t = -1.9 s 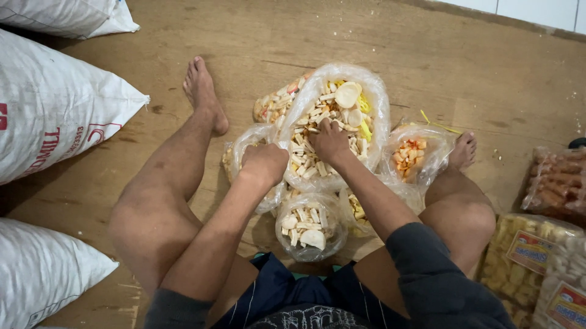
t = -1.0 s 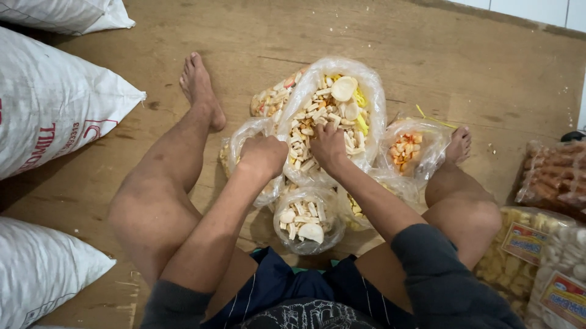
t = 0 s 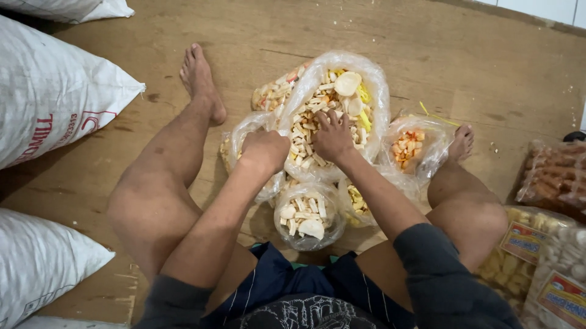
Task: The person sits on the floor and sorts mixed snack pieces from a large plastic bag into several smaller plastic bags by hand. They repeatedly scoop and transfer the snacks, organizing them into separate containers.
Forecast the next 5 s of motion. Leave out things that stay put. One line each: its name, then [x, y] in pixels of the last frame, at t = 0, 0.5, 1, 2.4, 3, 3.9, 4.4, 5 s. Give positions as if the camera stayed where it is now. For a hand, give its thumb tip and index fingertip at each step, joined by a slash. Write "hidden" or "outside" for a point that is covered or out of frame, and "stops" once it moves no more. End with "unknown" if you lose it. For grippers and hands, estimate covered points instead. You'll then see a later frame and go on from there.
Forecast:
left hand: [274, 157]/[276, 158] [275, 157]/[278, 157] [296, 146]/[296, 137] [275, 151]/[277, 152] [324, 154]/[321, 153] [301, 138]/[301, 138] [297, 139]/[301, 139] [334, 167]/[338, 160]
right hand: [315, 145]/[317, 144] [311, 142]/[318, 141] [310, 134]/[313, 130] [329, 138]/[333, 137] [338, 162]/[338, 156] [320, 134]/[319, 134] [319, 133]/[321, 128] [352, 163]/[353, 162]

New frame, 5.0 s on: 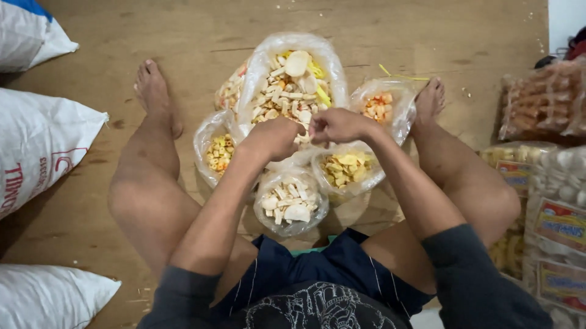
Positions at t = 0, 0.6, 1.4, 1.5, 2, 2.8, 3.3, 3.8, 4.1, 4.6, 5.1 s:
small yellow snack piece: hidden hidden hidden hidden hidden hidden hidden [275, 111] [273, 109] [258, 122] hidden
left hand: [296, 147]/[300, 139] [270, 144]/[271, 133] [248, 127]/[263, 113] [250, 127]/[265, 116] [255, 133]/[268, 118] [254, 140]/[259, 113] [254, 141]/[258, 114] [256, 139]/[262, 114] [256, 141]/[261, 115] [265, 131]/[265, 119] [243, 174]/[242, 174]
right hand: [313, 139]/[315, 138] [313, 144]/[308, 136] [283, 123]/[290, 120] [285, 122]/[291, 121] [266, 134]/[267, 128] [264, 122]/[261, 121] [272, 122]/[275, 116] [280, 116]/[276, 108] [281, 120]/[275, 111] [260, 123]/[261, 116] [287, 128]/[282, 119]

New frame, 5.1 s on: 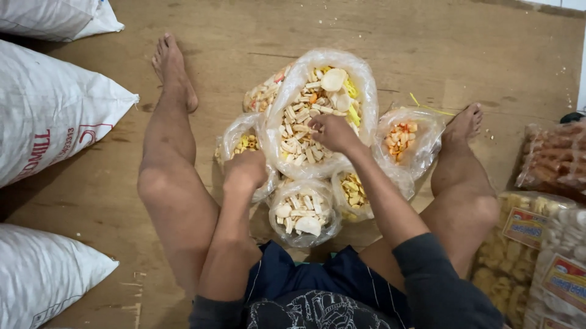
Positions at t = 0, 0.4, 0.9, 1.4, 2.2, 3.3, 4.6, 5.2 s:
flat yellow chip piece: hidden hidden hidden hidden [305, 128] [353, 172] hidden hidden
left hand: [261, 177]/[260, 176] [285, 163]/[290, 153] [277, 153]/[288, 144] [278, 150]/[288, 142] [294, 146]/[296, 138] [299, 133]/[303, 131] [280, 136]/[294, 130] [278, 138]/[292, 130]
right hand: [312, 139]/[308, 130] [309, 142]/[311, 137] [298, 141]/[306, 138] [298, 144]/[298, 139] [308, 130]/[307, 132] [358, 181]/[348, 175] [298, 136]/[298, 135] [300, 147]/[299, 141]

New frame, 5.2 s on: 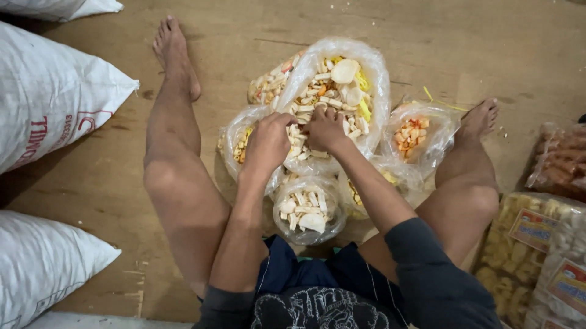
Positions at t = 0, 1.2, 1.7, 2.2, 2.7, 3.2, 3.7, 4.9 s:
small pale snack piece: hidden hidden hidden hidden hidden [326, 143] [348, 149] hidden
left hand: [282, 134]/[298, 125] [396, 156]/[400, 146] [339, 118]/[343, 114] [298, 113]/[307, 108] [288, 118]/[299, 111] [323, 143]/[333, 136] [308, 127]/[323, 117] [298, 134]/[317, 125]
right hand: [305, 142]/[304, 135] [432, 145]/[432, 137] [395, 128]/[390, 119] [319, 133]/[310, 128] [304, 139]/[308, 132] [328, 146]/[332, 138] [351, 158]/[347, 152] [317, 131]/[319, 127]

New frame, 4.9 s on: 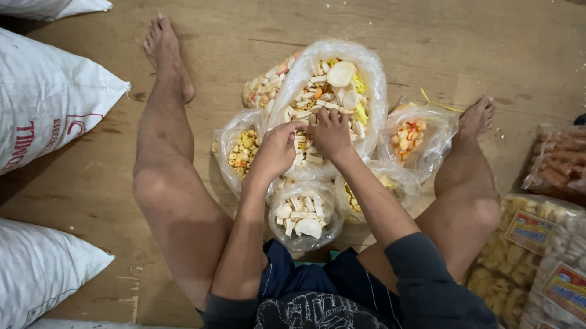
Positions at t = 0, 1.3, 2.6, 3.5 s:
left hand: [289, 140]/[310, 130] [259, 173]/[270, 153] [264, 158]/[283, 148] [258, 163]/[280, 142]
right hand: [311, 133]/[313, 129] [307, 140]/[305, 141] [312, 133]/[306, 134] [305, 134]/[284, 122]

